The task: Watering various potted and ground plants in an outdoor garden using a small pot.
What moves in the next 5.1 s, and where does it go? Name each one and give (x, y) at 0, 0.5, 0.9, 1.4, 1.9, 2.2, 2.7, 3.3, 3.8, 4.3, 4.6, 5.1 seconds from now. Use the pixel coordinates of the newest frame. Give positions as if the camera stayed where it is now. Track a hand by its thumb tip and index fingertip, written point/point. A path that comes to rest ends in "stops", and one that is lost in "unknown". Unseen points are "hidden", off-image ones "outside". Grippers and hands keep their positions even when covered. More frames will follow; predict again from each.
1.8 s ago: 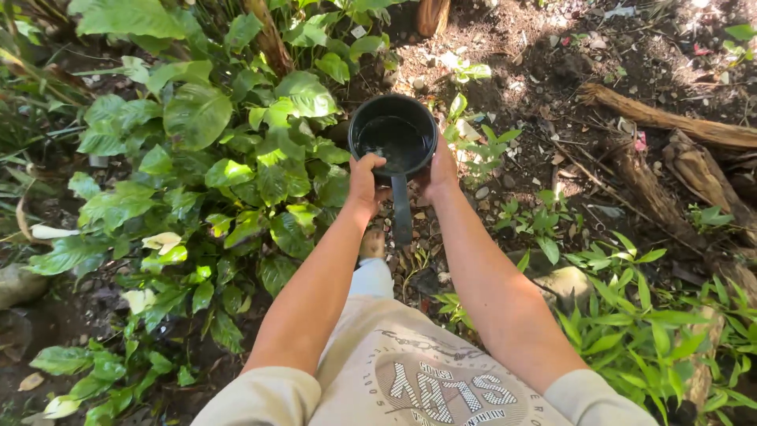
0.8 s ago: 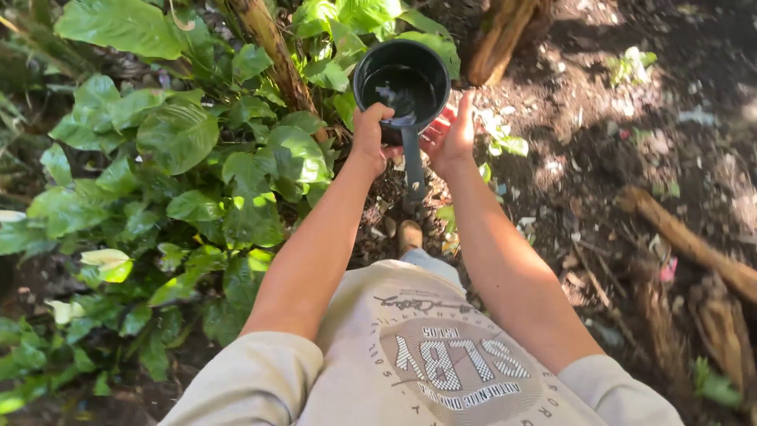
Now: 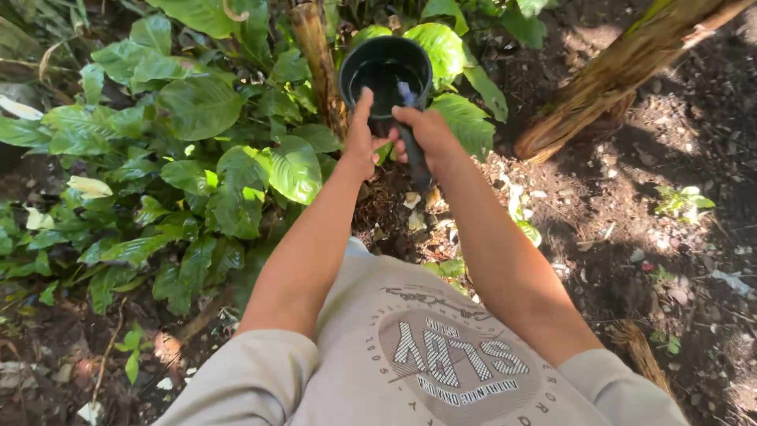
black plastic water dipper with handle: (386, 78) (329, 14) outside outside outside outside outside outside (367, 9) (410, 17) (421, 16) outside
left hand: (366, 94)/(380, 105) (296, 38)/(310, 36) outside (299, 17)/(305, 17) outside/(316, 2) outside/(353, 20) (343, 21)/(313, 10) (346, 12)/(292, 13) (364, 36)/(326, 38) (402, 41)/(378, 42) (415, 37)/(394, 38) outside/(431, 8)
right hand: (397, 108)/(397, 125) (334, 58)/(386, 15) (326, 1)/(342, 4) (324, 29)/outside outside/(358, 9) outside (407, 11)/(394, 27) (380, 7)/(379, 12) (404, 25)/(398, 34) (454, 26)/(441, 31) (483, 20)/(472, 30) outside/(509, 3)

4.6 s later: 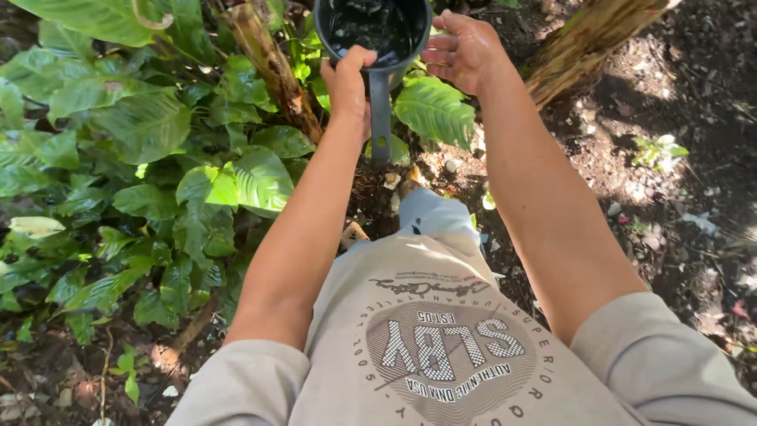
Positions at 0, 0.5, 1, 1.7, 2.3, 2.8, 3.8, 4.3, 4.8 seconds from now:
black plastic water dipper with handle: (373, 24) outside outside outside outside outside outside outside outside
left hand: (368, 53)/(344, 47) outside/(384, 1) outside outside outside outside outside outside outside
right hand: (445, 13)/(434, 23) outside outside outside outside outside outside outside outside

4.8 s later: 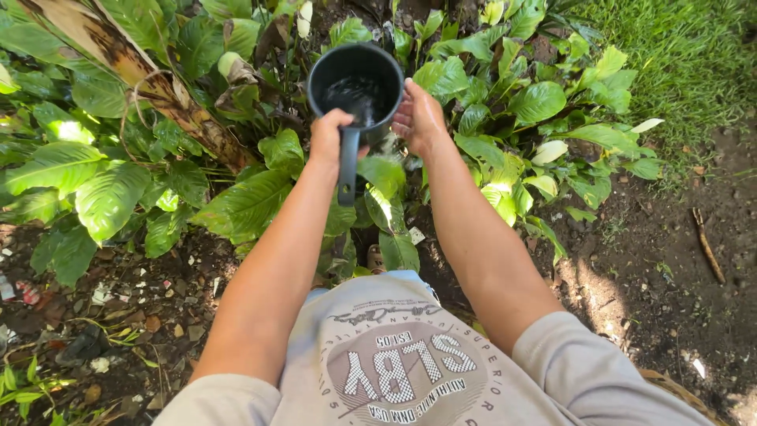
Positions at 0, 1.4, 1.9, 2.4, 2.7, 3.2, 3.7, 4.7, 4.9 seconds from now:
black plastic water dipper with handle: (355, 88) (277, 64) (342, 86) (372, 106) (402, 101) (379, 73) (374, 95) (298, 105) (269, 123)
left hand: (347, 115)/(355, 117) (251, 88)/(267, 90) (331, 105)/(335, 115) (365, 125)/(321, 106) (411, 138)/(359, 75) (375, 91)/(328, 91) (381, 115)/(317, 93) (299, 134)/(296, 131) (284, 157)/(297, 150)
right hand: (409, 78)/(394, 91) (283, 112)/(352, 63) (340, 114)/(335, 126) (415, 128)/(403, 132) (425, 126)/(421, 130) (420, 84)/(414, 96) (408, 117)/(401, 118) (347, 75)/(335, 99) (319, 103)/(297, 125)

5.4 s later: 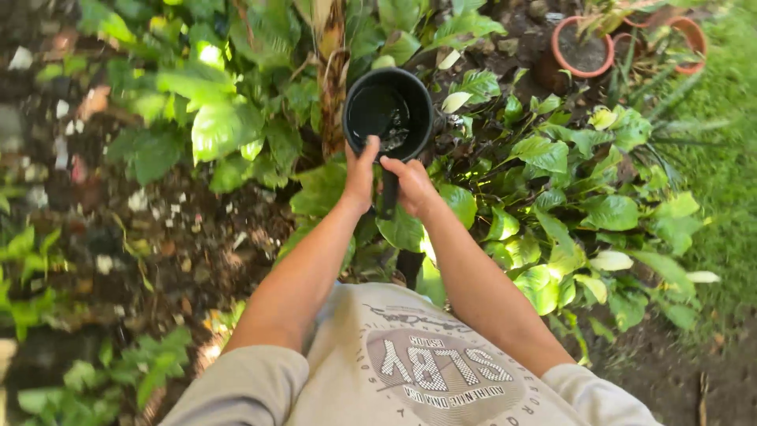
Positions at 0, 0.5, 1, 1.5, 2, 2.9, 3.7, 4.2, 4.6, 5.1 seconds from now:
black plastic water dipper with handle: (388, 115) (373, 130) (371, 92) (358, 93) (349, 121) (237, 188) outside outside outside outside
left hand: (372, 139)/(360, 125) (329, 127)/(342, 135) (359, 120)/(361, 123) (335, 87)/(350, 101) (303, 101)/(333, 114) (225, 212)/(240, 207) outside outside outside outside
right hand: (384, 159)/(381, 167) (364, 168)/(374, 174) (365, 157)/(384, 148) (358, 154)/(376, 142) (340, 160)/(339, 167) (258, 227)/(260, 238) outside outside outside outside

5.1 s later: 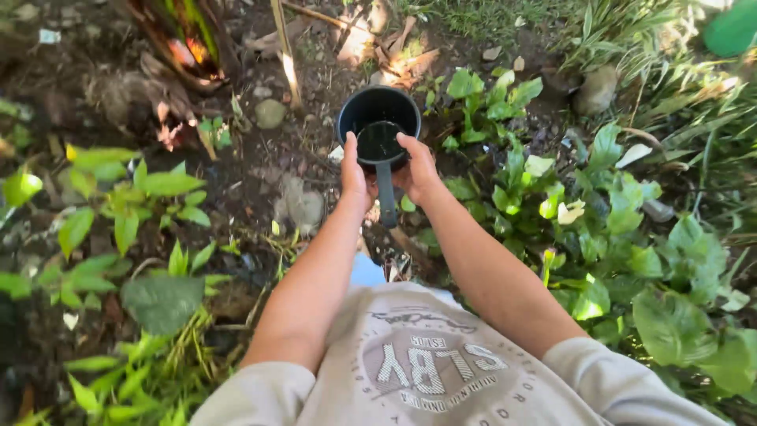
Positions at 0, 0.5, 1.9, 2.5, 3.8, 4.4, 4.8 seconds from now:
black plastic water dipper with handle: (378, 124) outside outside outside outside outside outside
left hand: (349, 136)/(372, 138) outside/(391, 19) outside outside outside outside outside
right hand: (402, 136)/(391, 138) (421, 3)/(413, 12) outside outside outside outside outside

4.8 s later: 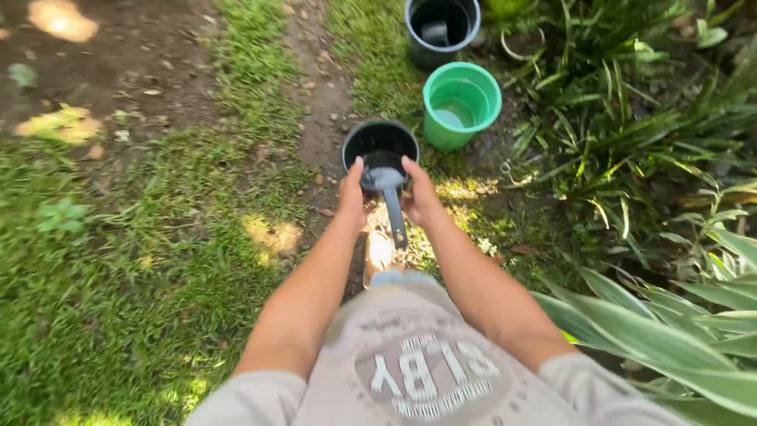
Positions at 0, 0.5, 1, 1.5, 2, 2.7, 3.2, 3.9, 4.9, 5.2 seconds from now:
black plastic water dipper with handle: (381, 155) (436, 27) outside outside (501, 30) (456, 94) (456, 104) (446, 94) outside outside
left hand: (358, 160)/(376, 166) (414, 22)/(423, 39) outside outside/(486, 6) (484, 21)/(479, 35) (456, 54)/(450, 51) (451, 56)/(451, 54) (449, 60)/(452, 56) outside outside
right hand: (407, 160)/(400, 161) (457, 37)/(448, 50) outside outside/(484, 4) (496, 41)/(486, 50) (448, 106)/(473, 99) (453, 115)/(467, 107) (444, 102)/(441, 107) outside/(481, 5) outside

